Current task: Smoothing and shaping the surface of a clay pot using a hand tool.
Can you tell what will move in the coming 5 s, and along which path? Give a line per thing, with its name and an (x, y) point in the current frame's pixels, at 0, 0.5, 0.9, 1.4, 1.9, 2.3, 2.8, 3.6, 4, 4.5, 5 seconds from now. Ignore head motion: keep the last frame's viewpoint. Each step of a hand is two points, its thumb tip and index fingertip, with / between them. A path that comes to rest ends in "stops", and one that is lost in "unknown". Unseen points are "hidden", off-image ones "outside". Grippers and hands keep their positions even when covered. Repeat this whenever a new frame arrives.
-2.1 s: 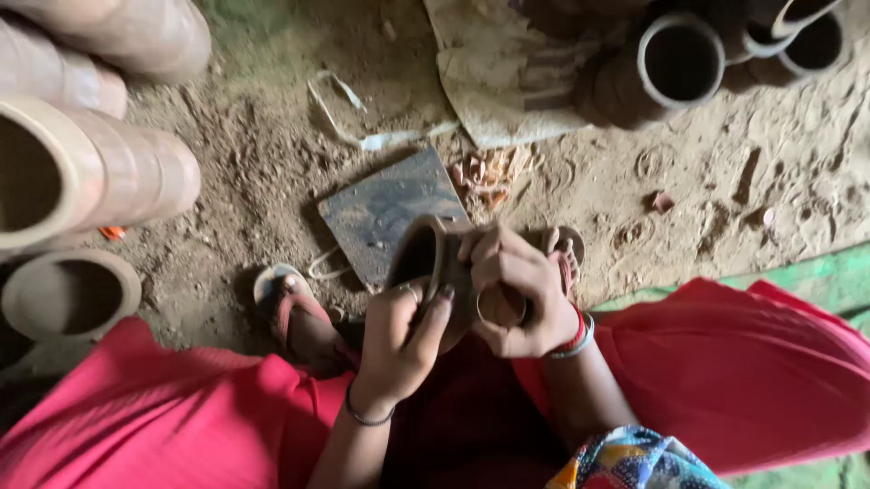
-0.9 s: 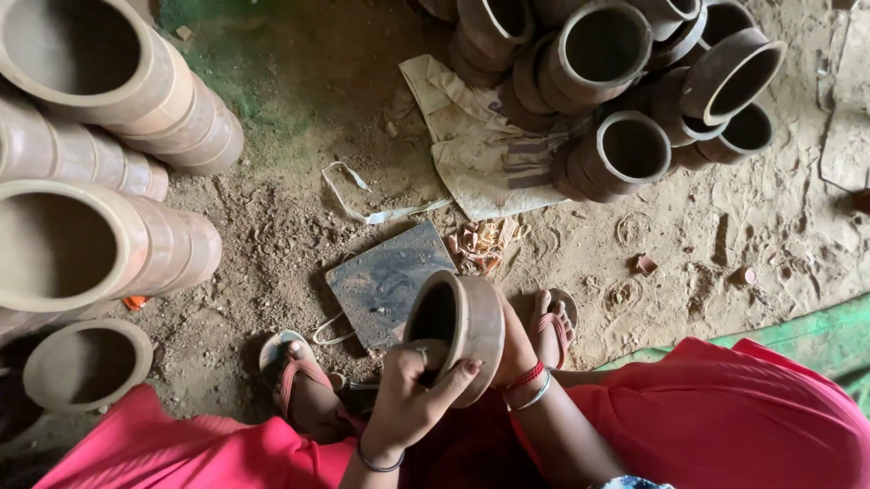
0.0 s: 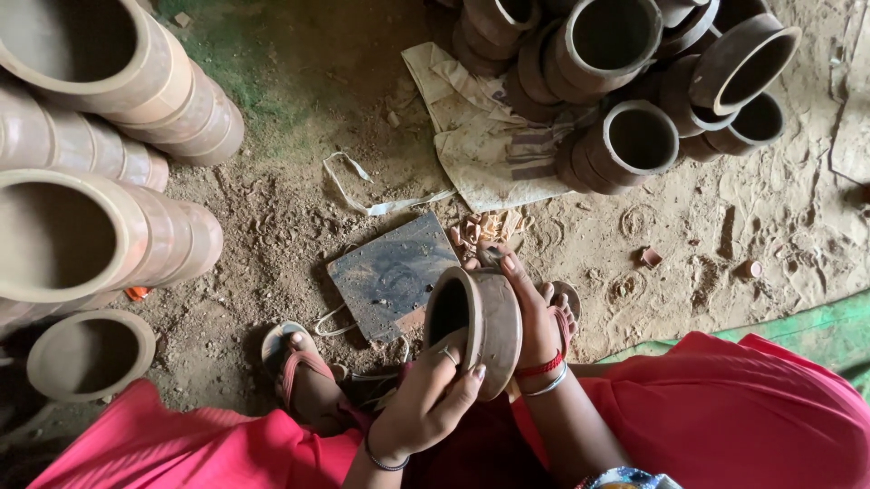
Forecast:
brown clay pot: (473, 330) (469, 332) (466, 325) (421, 317) (387, 334) (170, 367) (75, 479) (104, 438) stops
brown clay pot: (638, 140) (638, 140) (638, 140) (638, 140) (638, 140) (638, 140) (638, 140) (638, 140) (638, 140) (617, 119) (476, 210)
metal ring scraping tool: (492, 254) (496, 256) (506, 250) (498, 329) (415, 319) (393, 316) (419, 305) hidden hidden hidden hidden
left hand: (479, 370)/(486, 335) (484, 349)/(470, 367) (457, 336)/(441, 322) (426, 335)/(421, 357) (367, 318)/(380, 331) (153, 363)/(172, 352) (46, 467)/(59, 449) (603, 299)/(610, 315) (567, 286)/(568, 297) (617, 325)/(613, 332) (404, 290)/(374, 259)
right hand: (512, 260)/(485, 249) (512, 269)/(490, 245) (528, 259)/(498, 234) (479, 353)/(475, 309) (402, 336)/(401, 299) (384, 322)/(380, 307) (412, 307)/(409, 292) (506, 218)/(517, 189) (563, 153)/(581, 107) (595, 155)/(606, 135) (511, 212)/(514, 196)

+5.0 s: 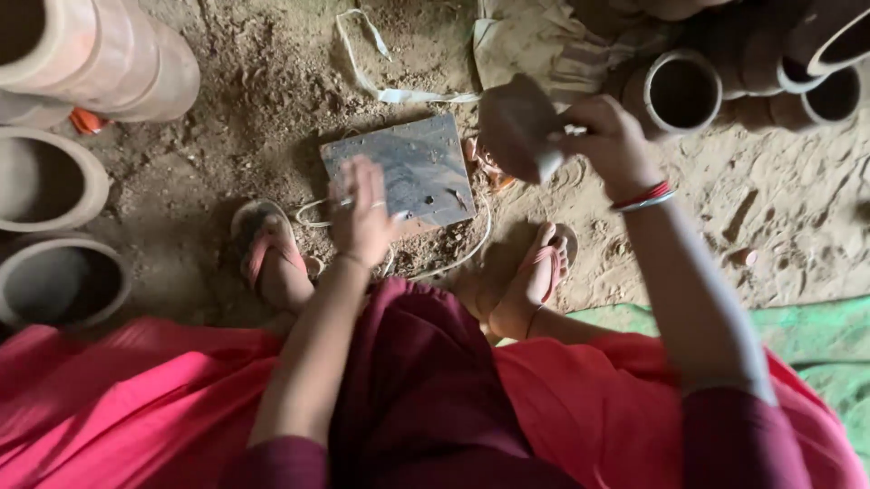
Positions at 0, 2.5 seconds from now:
left hand: (414, 203)/(389, 161) (426, 201)/(428, 196)
right hand: (557, 141)/(566, 124) (446, 185)/(446, 182)

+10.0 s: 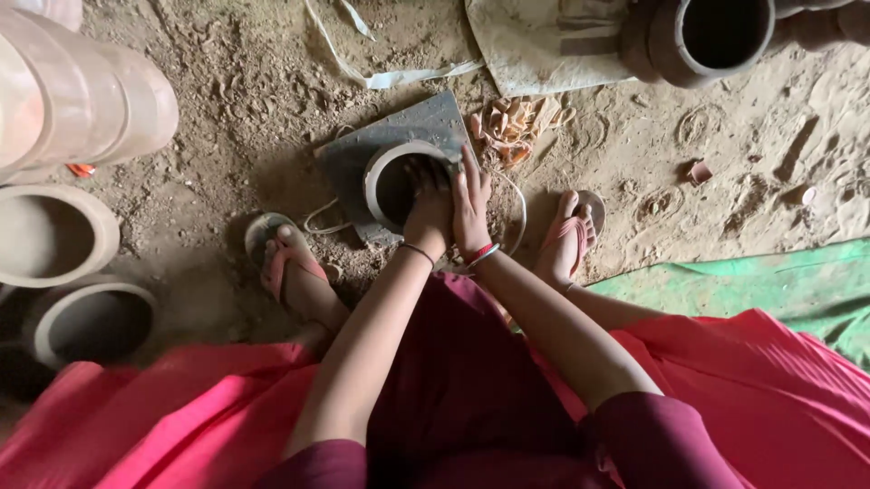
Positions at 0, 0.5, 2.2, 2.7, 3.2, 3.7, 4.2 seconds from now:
brown clay pot: (412, 187) (423, 199) (401, 178) (392, 166) (397, 176) (402, 179) (401, 192)
left hand: (451, 204)/(444, 162) (437, 216)/(443, 198) (436, 209)/(432, 189) (417, 193)/(403, 176) (429, 202)/(431, 183) (424, 218)/(413, 190) (433, 217)/(422, 175)
right hand: (461, 175)/(466, 148) (362, 254)/(355, 244) (358, 227)/(361, 218) (456, 154)/(457, 128) (357, 142)/(346, 120) (366, 163)/(348, 132) (442, 177)/(442, 163)

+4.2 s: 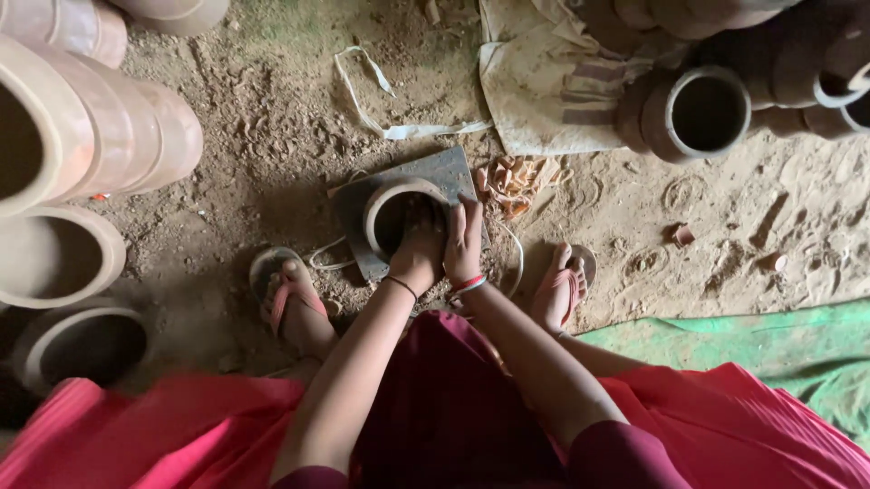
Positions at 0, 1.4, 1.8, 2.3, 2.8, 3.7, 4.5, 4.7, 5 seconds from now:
brown clay pot: (408, 220) (414, 192) (427, 191) (414, 203) (411, 191) (401, 185) (387, 208) (398, 202) (395, 201)
left hand: (444, 244)/(436, 204) (449, 235)/(443, 214) (444, 233)/(442, 220) (437, 241)/(437, 232) (442, 231)/(433, 222) (430, 217)/(421, 206) (408, 228)/(407, 214) (409, 229)/(406, 227) (416, 214)/(401, 183)
right hand: (459, 207)/(459, 194) (381, 165)/(369, 146) (365, 245)/(356, 228) (451, 200)/(435, 176) (453, 294)/(455, 275) (441, 281)/(425, 266) (332, 201)/(340, 185) (382, 177)/(371, 147) (460, 256)/(444, 226)

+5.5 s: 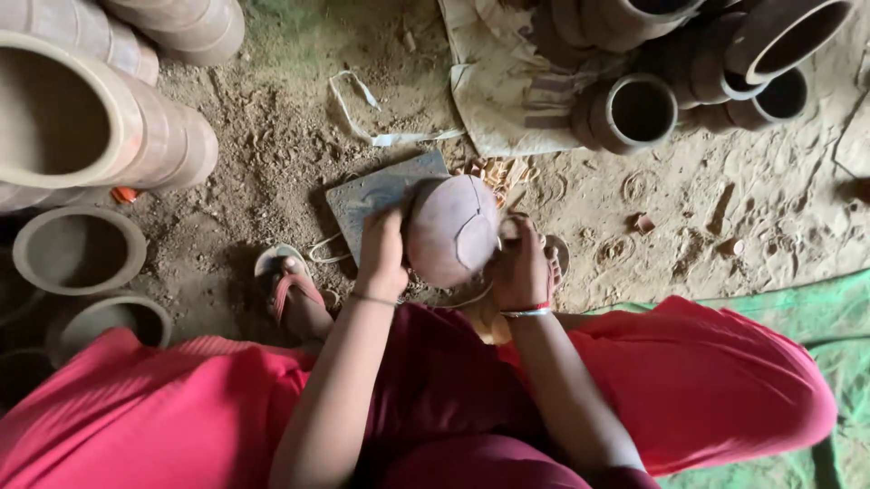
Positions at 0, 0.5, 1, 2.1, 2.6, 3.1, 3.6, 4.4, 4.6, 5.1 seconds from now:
brown clay pot: (451, 231) (448, 274) (500, 288) (446, 238) (529, 265) (461, 242) (493, 247) (523, 272) (498, 264) (475, 252)
metal ring scraping tool: (510, 234) (496, 218) (579, 242) (485, 314) (505, 284) (503, 298) (505, 290) (587, 225) (555, 282) (498, 289)
left hand: (406, 200)/(418, 200) (378, 240)/(404, 228) (490, 269)/(474, 295) (450, 261)/(436, 295) unknown
right hand: (527, 222)/(507, 214) (521, 230)/(507, 211) (576, 249)/(597, 202) (458, 325)/(489, 277) (482, 315)/(517, 254) (482, 331)/(506, 259) (474, 306)/(513, 248) (607, 241)/(584, 199) (542, 301)/(560, 237) (467, 304)/(498, 248)

